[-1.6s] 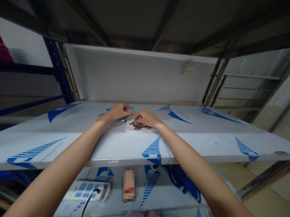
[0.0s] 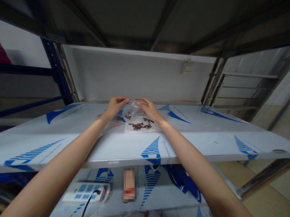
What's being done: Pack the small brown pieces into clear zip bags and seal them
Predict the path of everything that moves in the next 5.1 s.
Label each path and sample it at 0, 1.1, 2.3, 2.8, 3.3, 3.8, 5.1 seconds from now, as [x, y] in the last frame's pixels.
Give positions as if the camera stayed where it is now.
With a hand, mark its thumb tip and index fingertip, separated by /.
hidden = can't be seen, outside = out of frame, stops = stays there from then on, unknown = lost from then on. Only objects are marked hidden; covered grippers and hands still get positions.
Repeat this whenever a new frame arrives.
small clear zip bag: [131, 110] [131, 110] [133, 110] [134, 112] [134, 116] [157, 115] hidden
left hand: [131, 99]/[130, 101] [132, 101]/[130, 104] [131, 100]/[130, 104] [135, 103]/[134, 105] [135, 106]/[134, 109] unknown
right hand: [138, 103]/[136, 100] [138, 101]/[138, 100] [139, 104]/[139, 104] [138, 104]/[137, 105] [136, 106]/[136, 107] [160, 114]/[158, 112] [140, 104]/[137, 103]

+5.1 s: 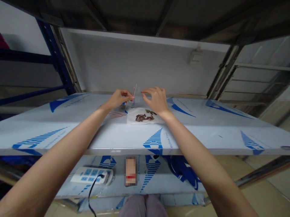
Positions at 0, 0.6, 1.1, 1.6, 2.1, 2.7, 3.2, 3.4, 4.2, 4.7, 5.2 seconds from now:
small clear zip bag: [132, 98] [136, 99] [137, 100] [138, 100] [138, 101] [138, 101] [137, 101] [137, 101] [139, 100] [136, 98] [138, 100]
small brown piece: hidden hidden hidden hidden hidden hidden hidden [156, 113] [145, 96] hidden hidden
small brown piece: hidden hidden hidden hidden hidden hidden hidden hidden hidden [152, 113] [143, 98]
left hand: [136, 99]/[132, 101] [141, 104]/[138, 105] [139, 102]/[138, 105] [139, 102]/[139, 106] [134, 100]/[133, 99] [142, 107]/[141, 92] [140, 105]/[141, 94] [140, 106]/[141, 95] [144, 105]/[143, 95] [141, 100]/[139, 89] [143, 104]/[141, 93]
right hand: [142, 95]/[140, 93] [138, 99]/[137, 100] [139, 100]/[138, 101] [140, 100]/[139, 101] [142, 100]/[142, 103] [142, 100]/[142, 102] [154, 108]/[156, 108] [157, 115]/[157, 113] [144, 95]/[144, 98] [152, 114]/[153, 112] [144, 99]/[143, 100]

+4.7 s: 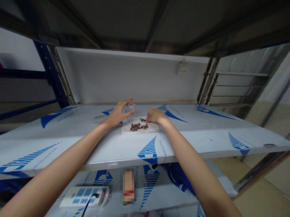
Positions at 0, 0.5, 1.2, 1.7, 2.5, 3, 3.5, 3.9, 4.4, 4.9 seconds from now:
small brown piece: [146, 122] [137, 109] hidden hidden hidden hidden hidden hidden hidden hidden
small brown piece: hidden hidden [138, 120] [135, 104] hidden hidden hidden hidden hidden hidden
small brown piece: hidden hidden hidden hidden [137, 121] [134, 105] hidden hidden hidden hidden
small brown piece: hidden hidden hidden hidden hidden hidden [136, 125] [135, 105] hidden hidden
left hand: [134, 111]/[132, 100] [136, 114]/[134, 103] [133, 111]/[131, 100] [135, 112]/[134, 102] [132, 110]/[130, 101] [136, 112]/[134, 101] [131, 108]/[129, 97] [134, 111]/[131, 101] [134, 110]/[131, 99] [130, 103]/[131, 105]
right hand: [147, 123]/[148, 121] [137, 109]/[137, 110] [141, 121]/[138, 120] [135, 104]/[135, 104] [139, 120]/[136, 120] [134, 105]/[133, 105] [139, 126]/[137, 125] [137, 107]/[136, 106] [134, 102]/[133, 107] [135, 103]/[134, 105]

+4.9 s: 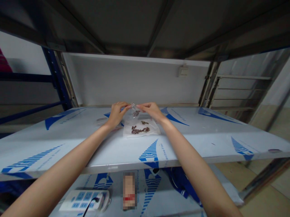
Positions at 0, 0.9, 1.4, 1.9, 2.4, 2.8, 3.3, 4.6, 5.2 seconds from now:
small clear zip bag: [134, 112] [133, 114] [135, 117] [135, 119] [154, 118] [155, 118] [156, 119] hidden hidden
small clear zip bag: hidden hidden hidden hidden hidden [117, 124] [118, 125] [132, 115] [133, 117]
left hand: [131, 106]/[132, 108] [131, 104]/[130, 107] [134, 108]/[133, 109] [134, 108]/[132, 114] [116, 101]/[115, 103] [121, 117]/[116, 124] [125, 117]/[122, 122] [137, 114]/[133, 118] [135, 118]/[132, 122]
right hand: [137, 106]/[136, 108] [138, 108]/[137, 104] [137, 108]/[139, 105] [136, 109]/[135, 110] [153, 115]/[152, 112] [154, 117]/[155, 118] [156, 118]/[157, 117] [132, 118]/[132, 118] [137, 117]/[137, 121]

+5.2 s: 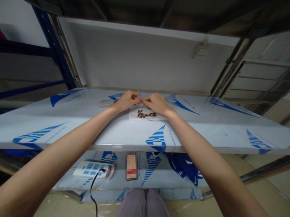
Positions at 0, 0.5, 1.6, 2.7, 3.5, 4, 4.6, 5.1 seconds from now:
small clear zip bag: [140, 100] [141, 96] [134, 98] [134, 92] [138, 94] [132, 91] [135, 95] [136, 95]
small brown piece: hidden hidden hidden [137, 110] [142, 90] hidden hidden hidden
left hand: [141, 100]/[138, 104] [140, 97]/[143, 87] [141, 100]/[140, 91] [141, 94]/[135, 76] [143, 100]/[139, 81] [138, 92]/[130, 74] [142, 99]/[138, 83] [142, 100]/[139, 84]
right hand: [144, 100]/[144, 104] [145, 97]/[143, 101] [144, 110]/[142, 110] [140, 111]/[136, 109] [144, 90]/[141, 90] [144, 114]/[141, 114] [148, 107]/[145, 106] [147, 102]/[146, 102]

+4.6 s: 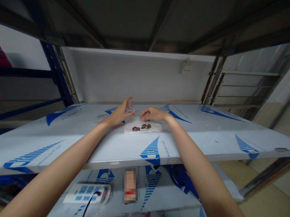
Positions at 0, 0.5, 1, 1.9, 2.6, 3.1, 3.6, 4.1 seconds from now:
small brown piece: hidden [140, 114] [135, 109] hidden hidden hidden hidden hidden
small brown piece: hidden hidden hidden hidden [147, 126] [141, 107] hidden hidden
right hand: [143, 119]/[140, 119] [142, 116]/[140, 115] [136, 109]/[134, 109] [140, 110]/[139, 109] [150, 127]/[147, 126] [142, 109]/[141, 108] [142, 122]/[141, 122] [145, 122]/[142, 122]

